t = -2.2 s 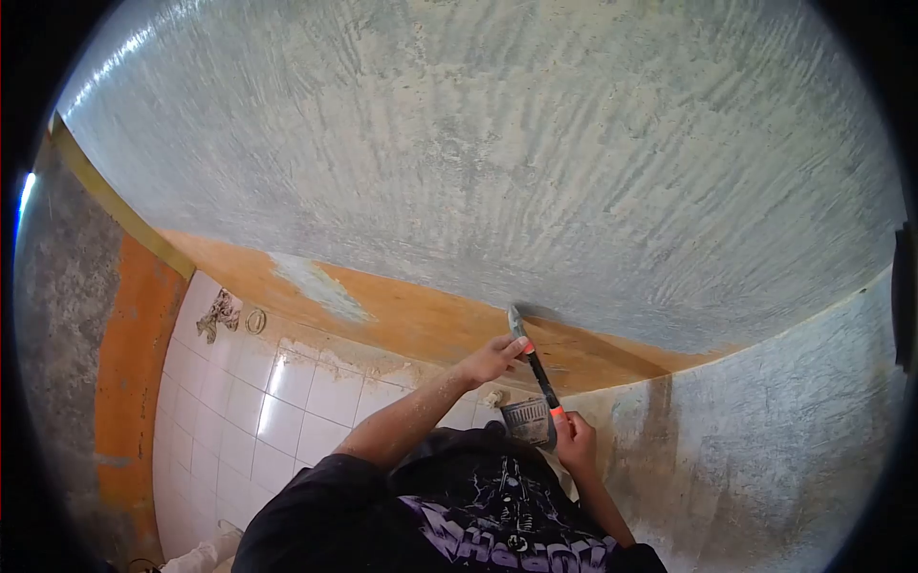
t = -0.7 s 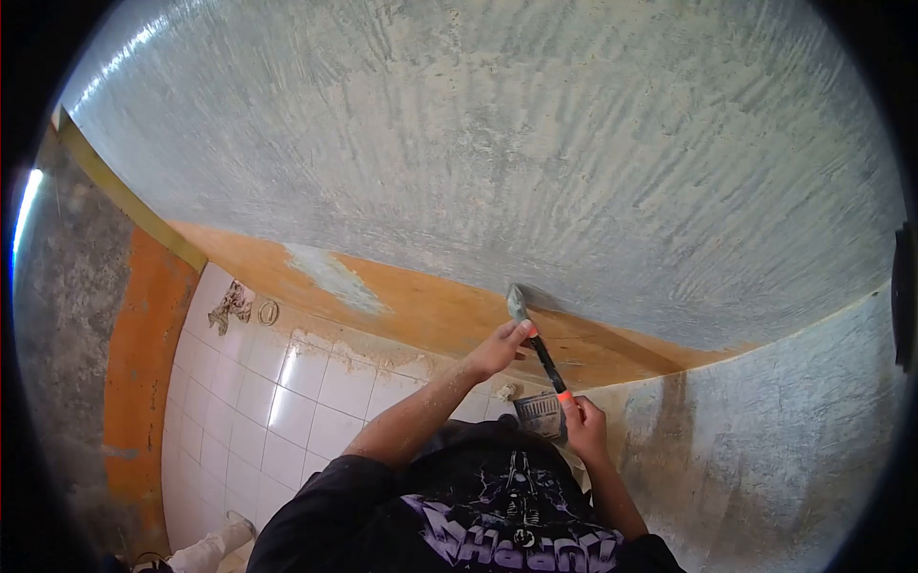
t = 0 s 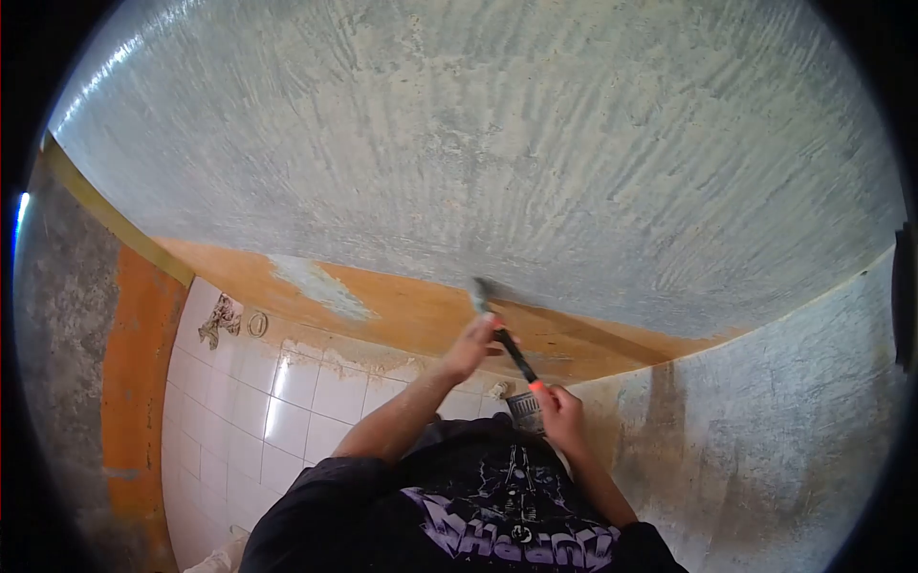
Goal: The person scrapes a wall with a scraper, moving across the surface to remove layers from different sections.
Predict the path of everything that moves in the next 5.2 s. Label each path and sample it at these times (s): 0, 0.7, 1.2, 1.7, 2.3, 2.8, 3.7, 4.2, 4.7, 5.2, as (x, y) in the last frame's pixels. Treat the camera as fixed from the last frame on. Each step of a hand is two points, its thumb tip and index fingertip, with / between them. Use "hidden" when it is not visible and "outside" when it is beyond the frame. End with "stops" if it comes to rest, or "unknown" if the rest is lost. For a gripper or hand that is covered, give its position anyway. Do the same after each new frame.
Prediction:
long scraper with black and orange handle: (511, 348) (521, 351) (506, 348) (468, 338) (486, 351) (500, 350) (495, 348) stops
right hand: (540, 392)/(542, 398) (545, 398)/(546, 405) (532, 395)/(534, 400) (497, 383)/(503, 389) (506, 401)/(503, 401) (525, 397)/(523, 398) (519, 397)/(520, 396) (517, 395)/(518, 394) stops

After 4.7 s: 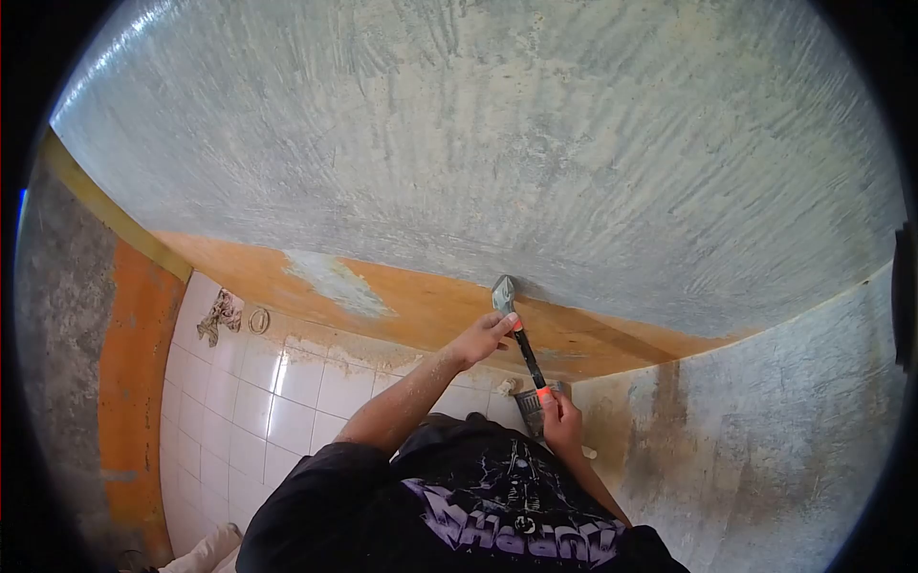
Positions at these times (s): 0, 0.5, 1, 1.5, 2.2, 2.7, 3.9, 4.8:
long scraper with black and orange handle: (525, 348) (529, 348) (514, 341) (500, 338) (493, 338) (482, 337) (495, 341) (481, 337)
left hand: (513, 317)/(520, 328) (511, 314)/(519, 328) (498, 308)/(512, 320) (482, 303)/(498, 317) (479, 302)/(493, 315) (465, 300)/(479, 314) (479, 306)/(488, 319) (463, 304)/(473, 319)
right hand: (549, 397)/(548, 396) (549, 392)/(548, 390) (541, 385)/(542, 386) (529, 383)/(531, 385) (523, 384)/(524, 385) (509, 383)/(513, 382) (514, 385)/(517, 387) (505, 384)/(509, 388)

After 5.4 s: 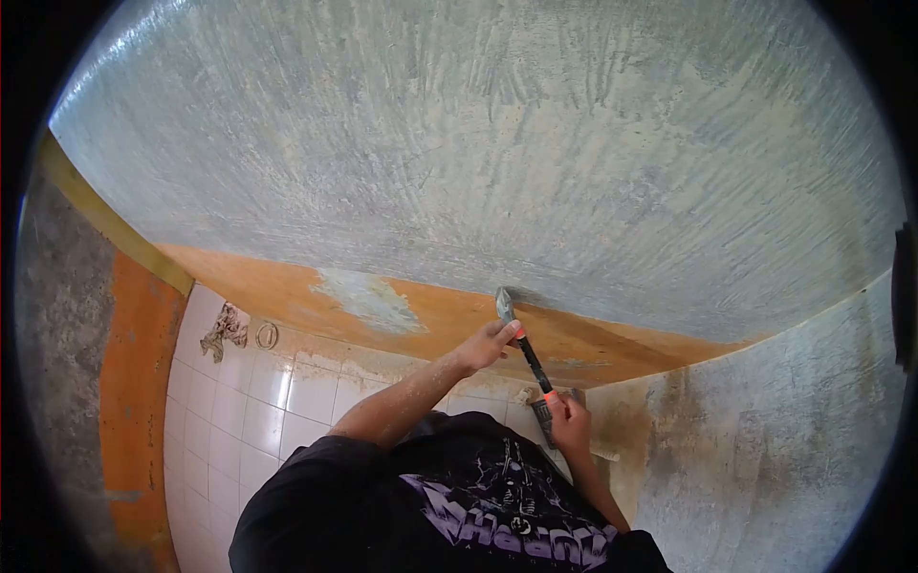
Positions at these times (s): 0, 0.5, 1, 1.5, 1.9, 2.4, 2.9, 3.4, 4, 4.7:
long scraper with black and orange handle: (531, 355) (533, 355) (528, 353) (504, 351) (497, 350) (499, 354) (537, 357) (522, 351) (535, 357) (528, 356)
left hand: (519, 322)/(523, 335) (521, 322)/(524, 336) (511, 321)/(517, 336) (486, 318)/(493, 332) (479, 318)/(486, 332) (485, 317)/(492, 334) (526, 321)/(536, 338) (507, 315)/(523, 326) (523, 322)/(532, 334) (513, 320)/(523, 328)
right hand: (555, 398)/(554, 401) (556, 398)/(556, 405) (551, 394)/(551, 398) (530, 390)/(531, 398) (519, 392)/(521, 402) (520, 398)/(519, 410) (555, 410)/(551, 409) (545, 404)/(546, 400) (553, 408)/(553, 404) (548, 404)/(547, 398)

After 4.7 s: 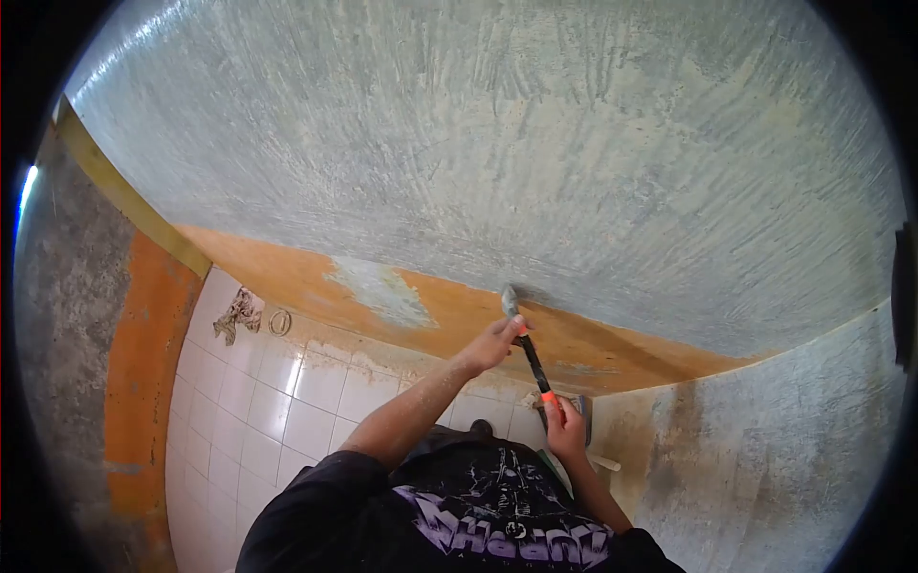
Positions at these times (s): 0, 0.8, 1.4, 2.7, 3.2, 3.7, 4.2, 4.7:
long scraper with black and orange handle: (532, 355) (528, 352) (535, 355) (523, 351) (512, 346) (518, 349) (508, 346) (502, 343)
left hand: (519, 317)/(529, 327) (521, 320)/(529, 333) (524, 320)/(526, 338) (512, 314)/(523, 329) (500, 311)/(511, 326) (506, 314)/(516, 328) (495, 312)/(506, 328) (489, 309)/(500, 325)
right hand: (548, 404)/(549, 399) (544, 403)/(543, 404) (552, 402)/(550, 400) (547, 398)/(546, 398) (534, 394)/(535, 396) (537, 395)/(537, 399) (531, 393)/(533, 396) (525, 390)/(527, 391)

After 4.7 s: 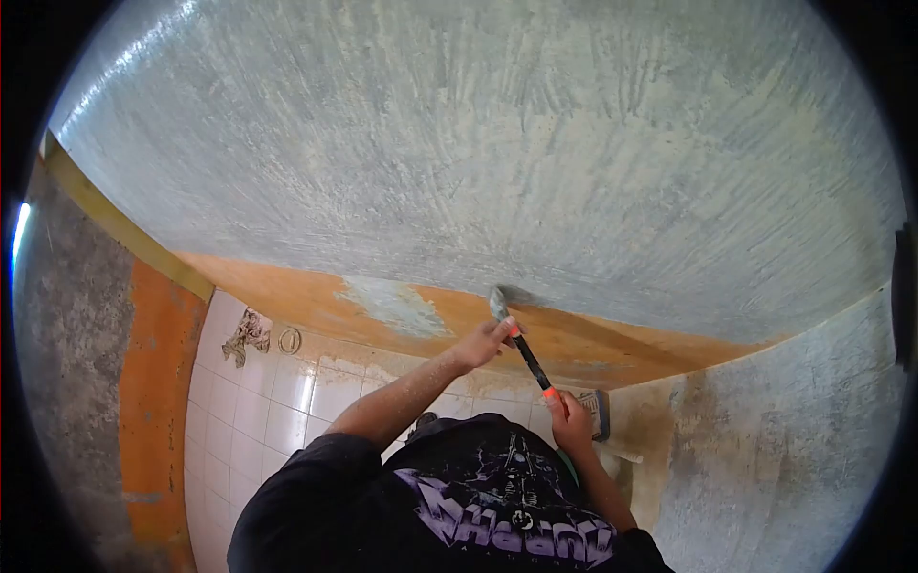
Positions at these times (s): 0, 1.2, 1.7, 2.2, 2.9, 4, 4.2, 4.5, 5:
long scraper with black and orange handle: (526, 352) (513, 350) (500, 350) (514, 352) (517, 355) (494, 350) (501, 352) (471, 344) (461, 354)
left hand: (511, 319)/(522, 333) (495, 315)/(509, 327) (487, 314)/(500, 328) (497, 317)/(509, 332) (502, 319)/(515, 334) (480, 315)/(494, 329) (483, 315)/(497, 330) (454, 309)/(470, 322) (447, 316)/(462, 330)
right hand: (552, 397)/(554, 397) (538, 395)/(542, 399) (525, 397)/(529, 400) (536, 398)/(542, 404) (538, 401)/(541, 404) (520, 395)/(525, 398) (522, 397)/(525, 402) (496, 388)/(502, 394) (474, 404)/(478, 402)

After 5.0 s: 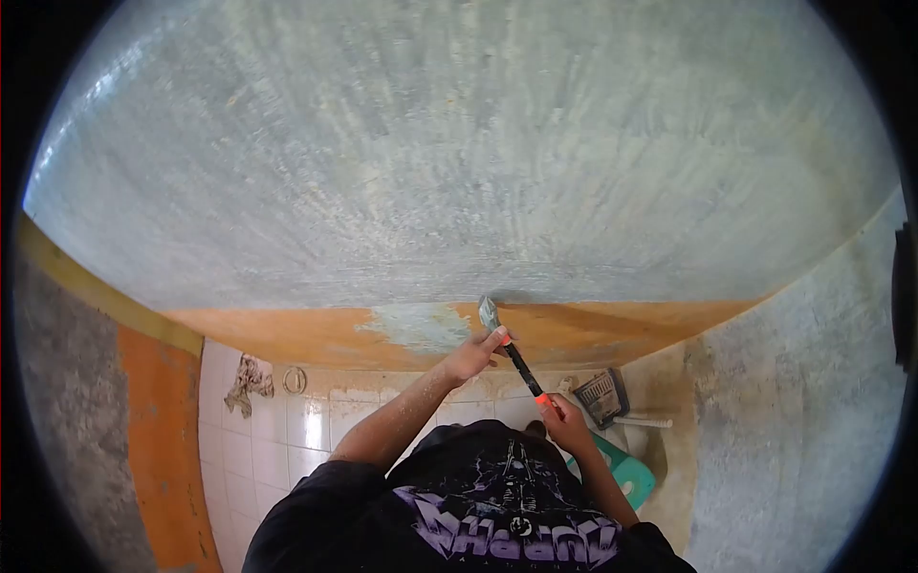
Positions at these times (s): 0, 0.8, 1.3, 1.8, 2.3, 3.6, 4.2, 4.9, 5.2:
long scraper with black and orange handle: (519, 362) (634, 371) (656, 368) (695, 359) (704, 346) (704, 340) (699, 340) (694, 342) (690, 341)
left hand: (503, 328)/(514, 339) (610, 335)/(636, 331) (638, 324)/(657, 337) (684, 323)/(697, 336) (690, 314)/(703, 325) (687, 312)/(703, 320) (680, 311)/(696, 320) (673, 313)/(691, 319) (667, 312)/(683, 321)
right hand: (541, 407)/(541, 404) (648, 410)/(640, 405) (665, 402)/(656, 409) (704, 382)/(697, 399) (714, 365)/(711, 381) (716, 363)/(714, 376) (714, 360)/(712, 373) stops

